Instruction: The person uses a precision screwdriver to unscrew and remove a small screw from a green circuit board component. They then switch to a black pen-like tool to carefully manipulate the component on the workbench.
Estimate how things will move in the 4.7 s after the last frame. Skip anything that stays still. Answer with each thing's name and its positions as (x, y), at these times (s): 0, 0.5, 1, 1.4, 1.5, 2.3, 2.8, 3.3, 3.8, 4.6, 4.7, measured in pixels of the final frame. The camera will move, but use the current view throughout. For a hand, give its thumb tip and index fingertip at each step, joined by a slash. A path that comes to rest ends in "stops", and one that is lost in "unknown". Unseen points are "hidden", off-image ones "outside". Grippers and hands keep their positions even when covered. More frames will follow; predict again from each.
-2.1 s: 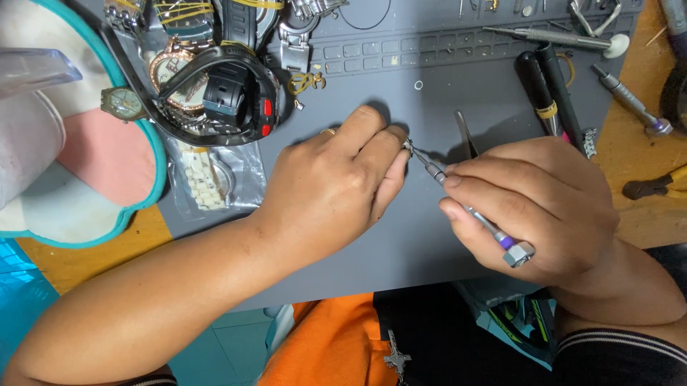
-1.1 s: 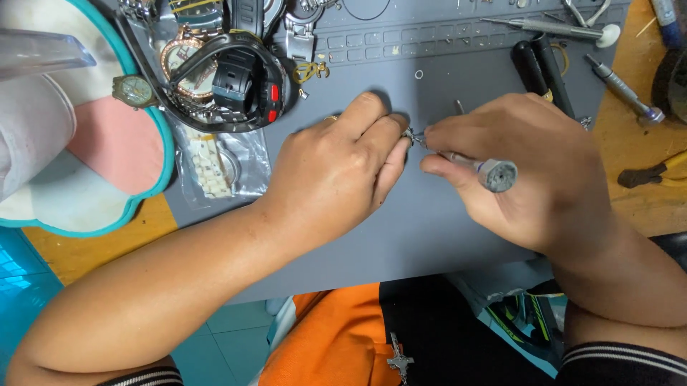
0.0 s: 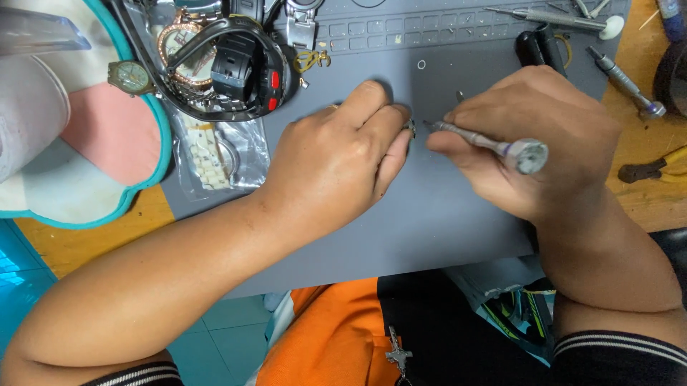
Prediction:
silver precision screwdriver with purple band: (477, 139) (494, 133) (488, 133) (496, 131) (504, 130) (588, 101) (571, 89) (575, 77) (505, 119) (484, 118) (488, 117)
left hand: (406, 132)/(397, 120) (414, 129)/(404, 116) (412, 127)/(402, 118) (410, 128)/(400, 119) (412, 128)/(402, 118) (424, 127)/(445, 112) (431, 124)/(446, 124) (384, 44)/(433, 66) (351, 25)/(423, 37) (367, 40)/(427, 33) (373, 45)/(423, 24)
right hand: (430, 137)/(455, 133) (437, 129)/(457, 122) (432, 128)/(449, 122) (436, 130)/(453, 117) (442, 126)/(460, 115) (589, 100)/(562, 88) (555, 92)/(536, 81) (571, 68)/(551, 58) (461, 130)/(473, 96) (442, 121)/(453, 89) (447, 119)/(455, 86)

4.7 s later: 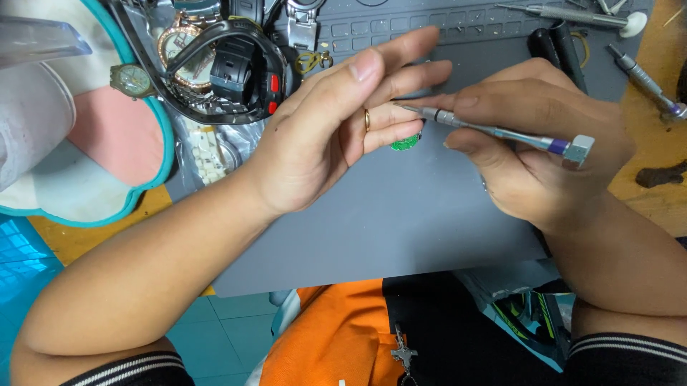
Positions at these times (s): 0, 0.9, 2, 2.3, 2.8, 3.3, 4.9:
silver precision screwdriver with purple band: (494, 130) (538, 122) (525, 134) stops
black pen-like screwdriver: (568, 57) (568, 57) (623, 72) outside outside outside outside
left hand: (370, 64)/(426, 35) (460, 221)/(471, 169) (436, 196)/(457, 173) (437, 176)/(457, 145) (461, 180)/(469, 159) (623, 170)/(587, 164) outside
right hand: (449, 135)/(457, 102) (549, 152)/(556, 134) (655, 118)/(671, 149) outside outside outside outside

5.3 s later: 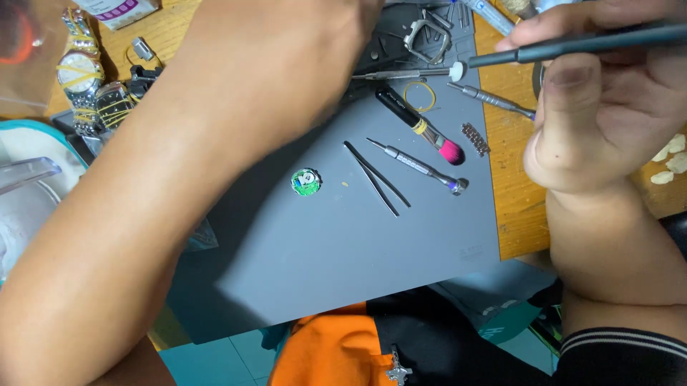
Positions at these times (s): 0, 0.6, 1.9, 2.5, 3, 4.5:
black pen-like screwdriver: (590, 44) (440, 208) (308, 149) (377, 137) (386, 117) (372, 138)
small metal screwdriver bit: hidden (318, 208) (237, 170) (286, 154) (295, 146) (285, 147)
right hand: (567, 72)/(587, 23) (400, 220)/(423, 187) (281, 158)/(285, 148) (353, 141)/(370, 119) (360, 130)/(381, 106) (349, 146)/(376, 120)

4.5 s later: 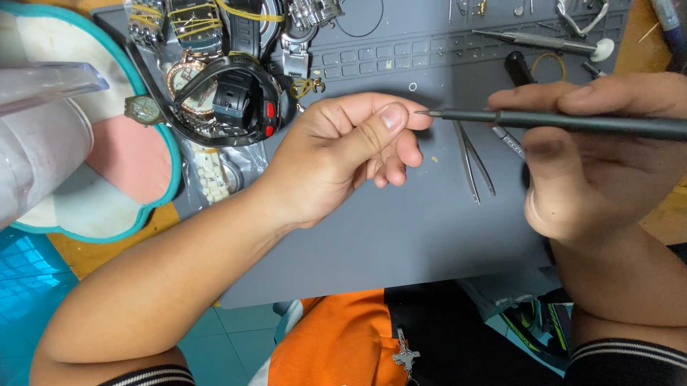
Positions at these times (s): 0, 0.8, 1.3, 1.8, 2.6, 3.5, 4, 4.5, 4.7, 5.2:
black pen-like screwdriver: (569, 122) (566, 145) (568, 157) (564, 156) (561, 154) (555, 169) (555, 165) (553, 164) stops
small metal screwdriver bit: (423, 113) (423, 120) (425, 121) (424, 121) (424, 121) (428, 141) stops
left hand: (398, 117)/(427, 125) (399, 118)/(427, 131) (404, 120)/(430, 133) (401, 117)/(430, 131) (405, 129)/(429, 131) (406, 138)/(422, 137) (406, 138)/(419, 138) (405, 140)/(418, 138) (405, 140)/(419, 136) (407, 138)/(422, 131)
right hand: (531, 127)/(578, 99) (519, 140)/(556, 123) (510, 142)/(555, 136) (507, 145)/(553, 131) (510, 145)/(557, 125) (521, 166)/(561, 148) (516, 161)/(557, 144) (515, 160)/(558, 142) (513, 157)/(551, 142) (510, 154)/(552, 137)

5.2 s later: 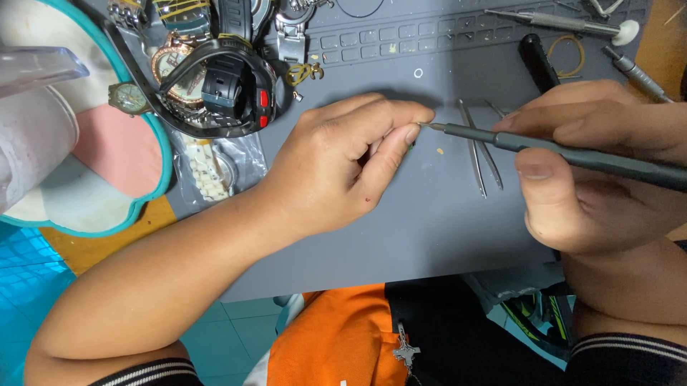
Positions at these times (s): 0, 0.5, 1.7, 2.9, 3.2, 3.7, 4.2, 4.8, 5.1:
black pen-like screwdriver: (569, 154) (568, 157) (564, 153) (550, 193) (539, 204) (543, 206) (533, 205) (514, 214) (509, 212)
small metal screwdriver bit: (434, 125) (434, 127) (433, 122) (438, 136) (435, 142) (435, 143) (430, 142) (429, 138) (427, 137)
left hand: (412, 128)/(429, 121) (412, 130)/(428, 126) (414, 129)/(430, 107) (388, 185)/(410, 139) (393, 190)/(410, 136) (397, 189)/(413, 145) (398, 187)/(412, 141) stops
right hand: (525, 146)/(574, 127) (527, 146)/(575, 129) (522, 139)/(572, 126) (487, 183)/(521, 174) (474, 183)/(516, 189) (476, 188)/(509, 187) (472, 191)/(499, 182) (466, 204)/(485, 189) (464, 201)/(481, 188)

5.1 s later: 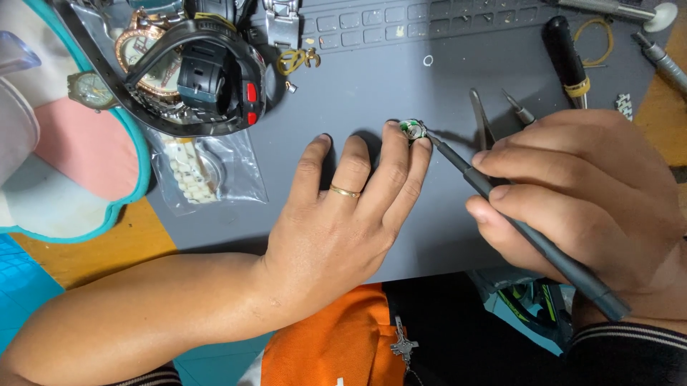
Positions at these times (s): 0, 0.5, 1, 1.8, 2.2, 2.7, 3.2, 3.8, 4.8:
round green circuit board watch movement: (412, 131) (411, 131) (410, 131) (409, 131) (408, 131) (408, 130) (408, 131) (416, 136) (416, 171)
black pen-like screwdriver: (523, 225) (522, 223) (522, 223) (524, 223) (523, 221) (523, 220) (529, 217) (541, 203) (508, 198)
left hand: (393, 190)/(416, 137) (392, 190)/(416, 137) (391, 190)/(414, 137) (390, 190)/(414, 137) (391, 188)/(411, 137) (389, 190)/(411, 138) (392, 191)/(412, 138) (399, 193)/(416, 145) (443, 178)/(425, 124)
right hand: (470, 210)/(492, 197) (472, 211)/(494, 196) (469, 214)/(491, 198) (471, 215)/(496, 197) (471, 213)/(495, 196) (473, 213)/(496, 191) (472, 203)/(497, 188) (452, 193)/(490, 177) (436, 169)/(502, 208)

